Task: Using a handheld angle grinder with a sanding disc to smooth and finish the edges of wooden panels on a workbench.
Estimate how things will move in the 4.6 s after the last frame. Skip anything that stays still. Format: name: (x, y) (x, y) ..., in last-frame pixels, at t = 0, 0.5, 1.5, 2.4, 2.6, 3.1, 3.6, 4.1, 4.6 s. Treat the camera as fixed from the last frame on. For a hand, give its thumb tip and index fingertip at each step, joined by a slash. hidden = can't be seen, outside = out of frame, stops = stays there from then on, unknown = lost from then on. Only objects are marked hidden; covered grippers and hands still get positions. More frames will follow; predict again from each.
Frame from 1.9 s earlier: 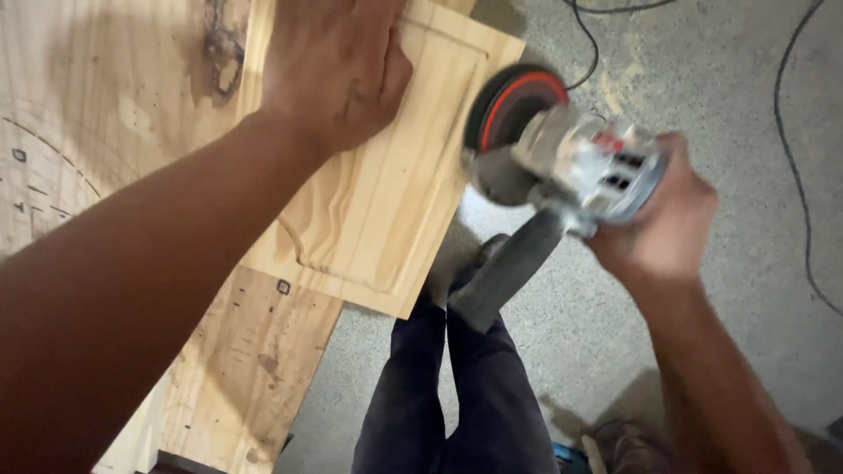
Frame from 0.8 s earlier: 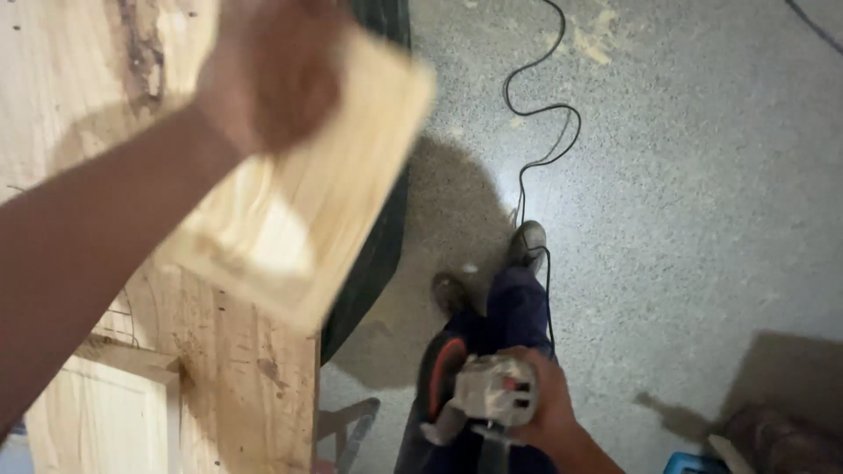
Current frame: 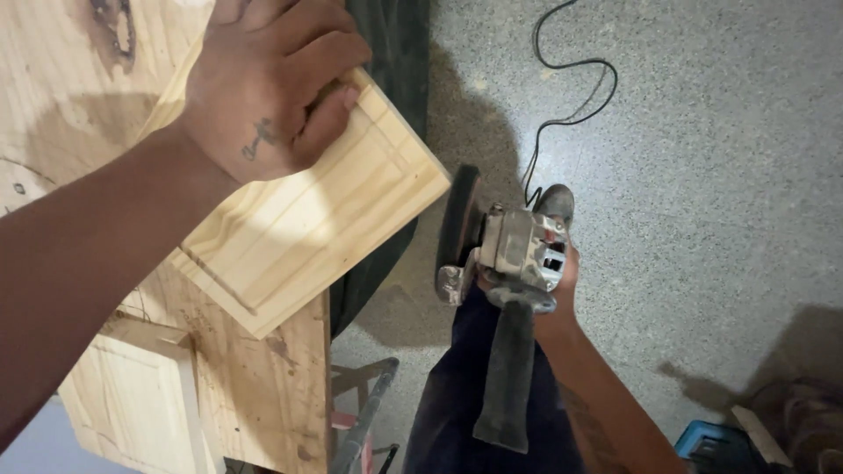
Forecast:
angle grinder with sanding disc: (519, 248) (524, 232) (506, 230) (465, 282) (450, 283) (468, 200) (497, 24) (625, 216) (637, 234)
pine panel with routed groove: (287, 171) (292, 172) (281, 164) hidden hidden (286, 54) (272, 36) (208, 44) (137, 200)
left hand: (349, 83)/(352, 61) (339, 77)/(352, 57) (358, 64)/(344, 71) unknown
right hand: (549, 241)/(508, 237) (561, 251)/(540, 247) (529, 271)/(531, 259) (467, 286)/(473, 260) (467, 266)/(467, 264) (460, 217)/(475, 180) (529, 19)/(511, 12) (591, 259)/(628, 194) (605, 292)/(633, 232)

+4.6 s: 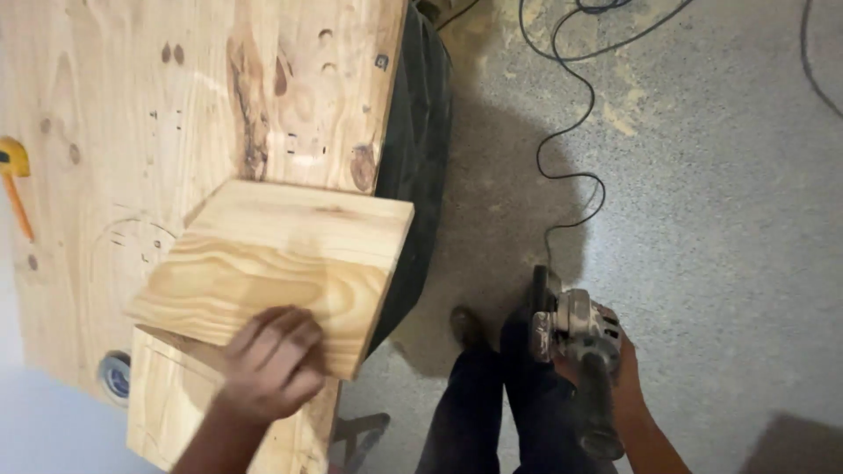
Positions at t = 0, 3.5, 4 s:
angle grinder with sanding disc: (582, 323) (487, 375) (510, 360)
pine panel with routed groove: (279, 274) hidden (306, 252)
right hand: (556, 364)/(581, 321) (485, 381)/(512, 364) (505, 385)/(529, 348)

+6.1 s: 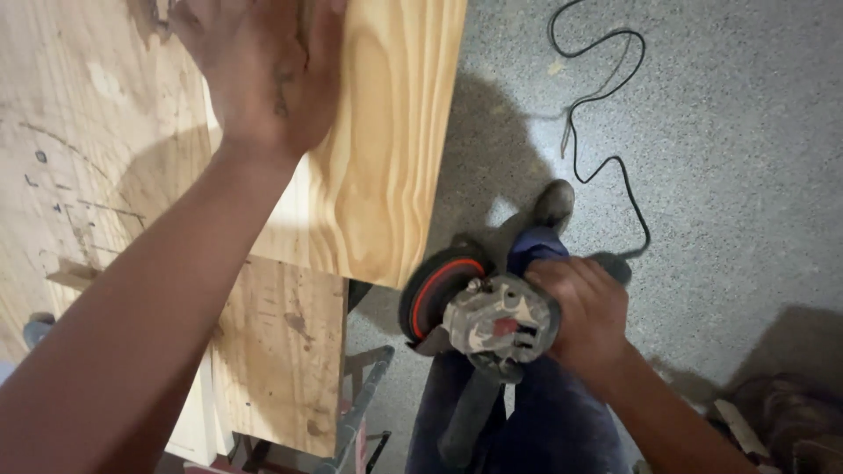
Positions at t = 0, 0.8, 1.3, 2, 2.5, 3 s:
angle grinder with sanding disc: (495, 320) (569, 46) (483, 352) (494, 218) (521, 95) (471, 393)
pine panel with routed groove: (336, 132) (333, 99) (341, 98) (352, 96) (345, 98) (320, 133)
right hand: (526, 298)/(530, 282) (556, 75)/(609, 33) (517, 333)/(510, 303) (492, 234)/(517, 190) (548, 104)/(548, 71) (463, 398)/(485, 389)

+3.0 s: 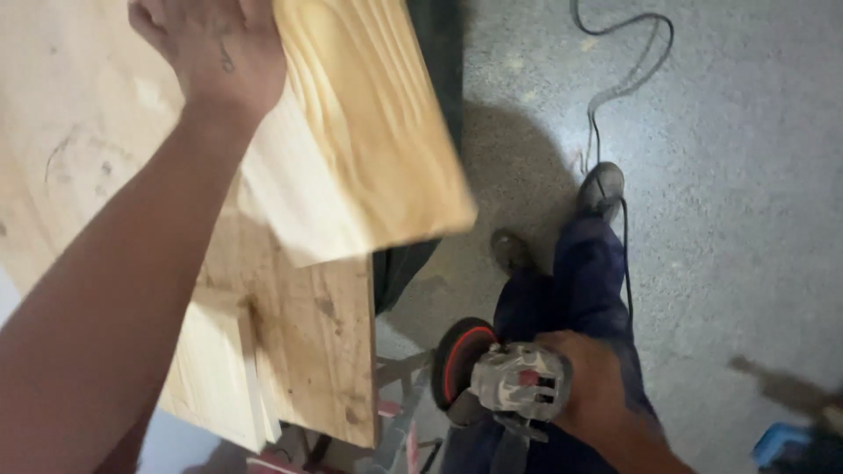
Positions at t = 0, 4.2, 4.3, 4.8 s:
angle grinder with sanding disc: (516, 379) (544, 201) (565, 121) (575, 135)
pine panel with routed groove: (340, 118) (319, 136) (306, 143) (305, 160)
left hand: outside (320, 5)/(308, 27) (321, 21)/(298, 30) (322, 43)/(302, 64)
right hand: (507, 384)/(532, 375) (539, 224)/(574, 171) (552, 146)/(594, 102) (584, 141)/(622, 104)

